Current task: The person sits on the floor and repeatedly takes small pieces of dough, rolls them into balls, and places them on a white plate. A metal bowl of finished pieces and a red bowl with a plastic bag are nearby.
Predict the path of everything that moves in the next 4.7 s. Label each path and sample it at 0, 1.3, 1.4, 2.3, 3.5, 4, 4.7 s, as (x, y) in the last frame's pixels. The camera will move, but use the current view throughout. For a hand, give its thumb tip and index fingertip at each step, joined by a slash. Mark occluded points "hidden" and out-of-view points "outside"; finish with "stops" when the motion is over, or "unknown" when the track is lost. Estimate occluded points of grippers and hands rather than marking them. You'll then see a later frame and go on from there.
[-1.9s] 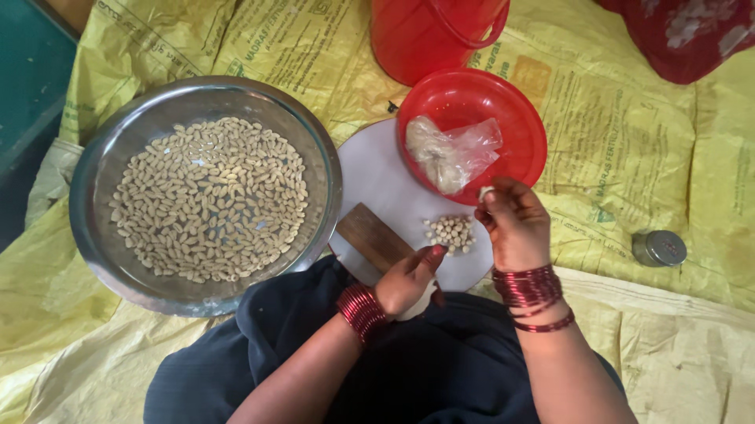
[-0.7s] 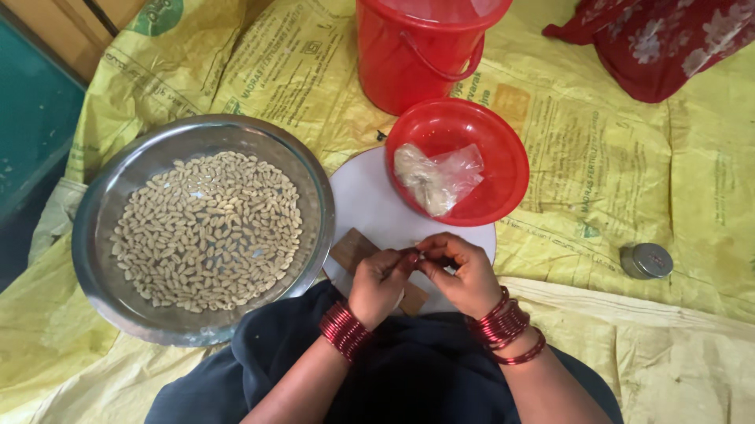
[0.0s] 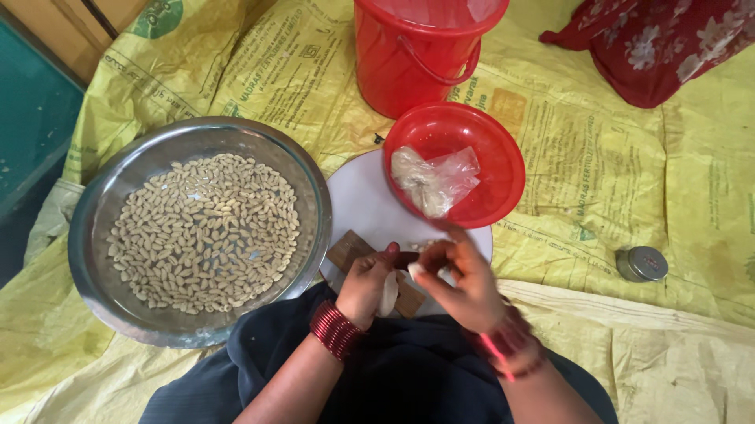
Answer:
large lump of pale dough: (388, 293) (375, 267) (379, 271) (389, 301) (380, 295) hidden hidden
small piece of dough: (415, 270) (410, 255) (411, 256) (417, 265) (416, 263) hidden hidden
left hand: (397, 249)/(414, 262) (406, 262)/(409, 249) (407, 266)/(412, 252) (409, 270)/(417, 276) (402, 260)/(408, 265) (398, 262)/(395, 261) (406, 281)/(403, 279)
right hand: (415, 270)/(420, 239) (419, 260)/(415, 252) (421, 258)/(417, 252) (421, 274)/(423, 248) (408, 268)/(408, 254) (409, 269)/(407, 258) (424, 258)/(424, 258)

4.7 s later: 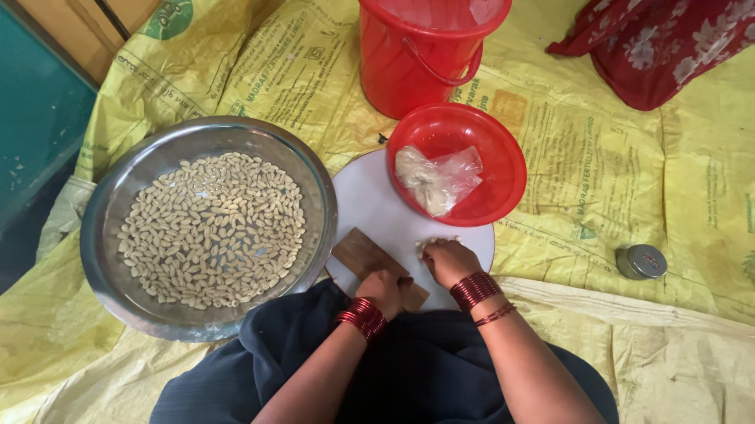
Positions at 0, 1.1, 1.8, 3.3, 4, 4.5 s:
left hand: (409, 280)/(406, 279) (400, 267)/(400, 267) (375, 244)/(381, 244) (404, 256)/(409, 236) (402, 259)/(413, 239) (409, 254)/(413, 247)
right hand: (427, 259)/(428, 258) (407, 267)/(393, 255) (393, 277)/(384, 268) (424, 251)/(419, 240) stops

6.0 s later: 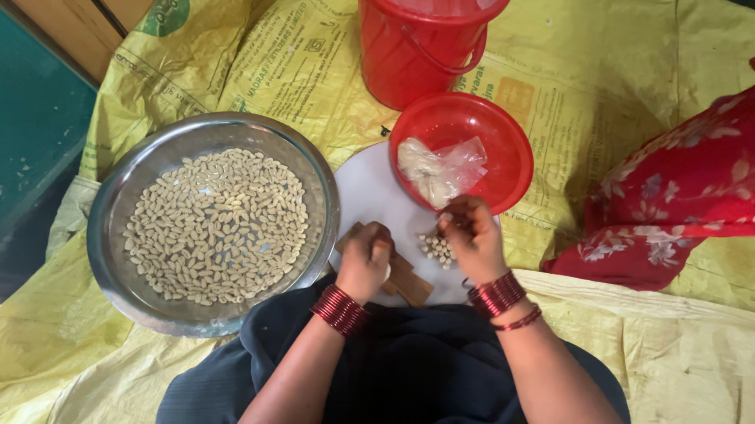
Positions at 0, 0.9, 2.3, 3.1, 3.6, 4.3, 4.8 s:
left hand: (385, 238)/(391, 241) (356, 218)/(397, 243) (396, 235)/(398, 223) (408, 248)/(413, 241) (407, 247)/(413, 249) (407, 247)/(413, 251) (385, 231)/(393, 249)
right hand: (445, 223)/(450, 206) (437, 237)/(442, 234) (425, 236)/(423, 223) (425, 246)/(424, 232) (410, 256)/(407, 229) (417, 256)/(422, 227) (465, 210)/(462, 203)

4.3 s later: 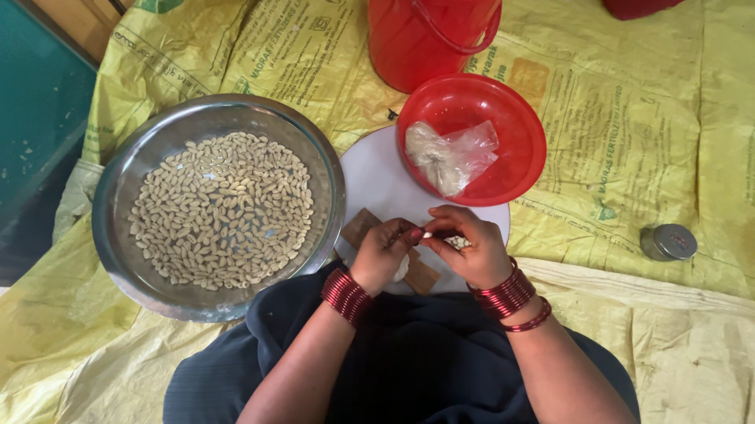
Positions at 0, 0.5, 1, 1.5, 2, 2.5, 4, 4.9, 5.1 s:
small piece of dough: hidden hidden hidden hidden (405, 231) hidden (420, 223) (477, 189) hidden
left hand: (417, 232)/(422, 237) (394, 217)/(402, 234) (385, 210)/(400, 235) (376, 211)/(394, 233) (381, 211)/(403, 235) (414, 233)/(419, 218) (416, 230)/(423, 233) (409, 229)/(409, 237) (405, 230)/(411, 226)
right hand: (428, 242)/(433, 212) (476, 196)/(473, 189) (449, 231)/(453, 222) (406, 247)/(403, 244) (406, 232)/(411, 228) (431, 219)/(427, 211) (424, 233)/(424, 200) (474, 192)/(467, 191) (463, 217)/(458, 209)

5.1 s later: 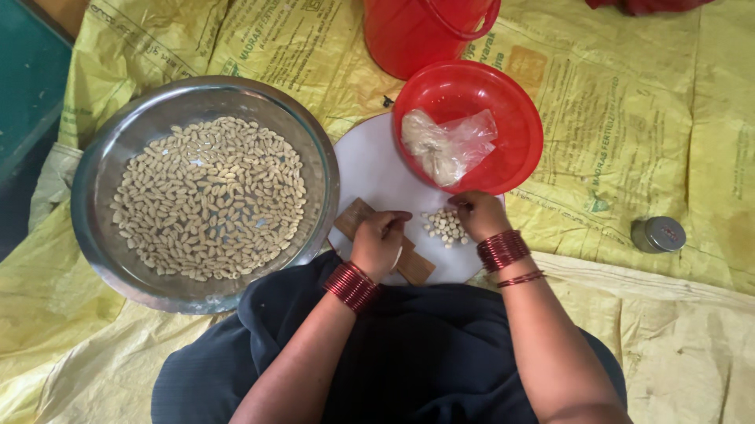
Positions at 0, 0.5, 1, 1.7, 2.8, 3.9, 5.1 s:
large lump of pale dough: (398, 254) (395, 251) (392, 257) (389, 269) hidden hidden (398, 261)
small piece of dough: hidden hidden hidden hidden (440, 202) (423, 216) (422, 227)
left hand: (401, 222)/(408, 217) (390, 208)/(411, 227) (370, 200)/(417, 218) (374, 201)/(421, 214) (416, 220)/(420, 202) (414, 219)/(418, 212) (413, 222)/(422, 230)
right hand: (460, 208)/(455, 201) (434, 211)/(436, 206) (410, 246)/(402, 232) (405, 261)/(391, 243) (439, 205)/(433, 206) (433, 222)/(430, 205) (423, 233)/(430, 218)

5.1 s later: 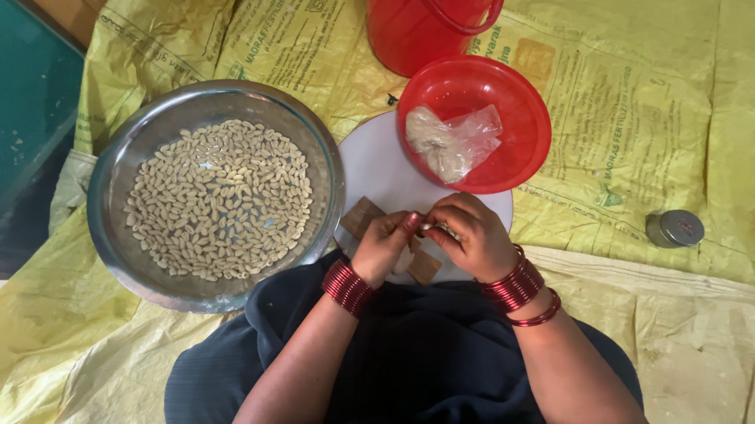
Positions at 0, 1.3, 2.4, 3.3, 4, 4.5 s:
large lump of pale dough: (403, 260) hidden (401, 258) (446, 357) outside outside
left hand: (417, 221)/(427, 229) (420, 220)/(423, 223) (412, 231)/(417, 223) (451, 307)/(472, 299) outside/(458, 373) outside
right hand: (427, 232)/(434, 217) (424, 226)/(427, 214) (465, 214)/(451, 211) (470, 340)/(466, 321) outside outside

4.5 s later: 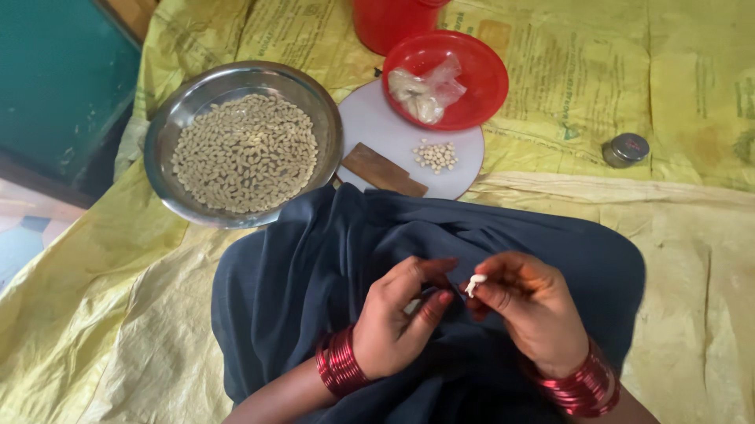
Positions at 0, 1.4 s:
small piece of dough: (475, 283) (436, 200)
left hand: (446, 296)/(451, 264) (420, 195)/(427, 174)
right hand: (485, 286)/(477, 273) (450, 215)/(446, 206)

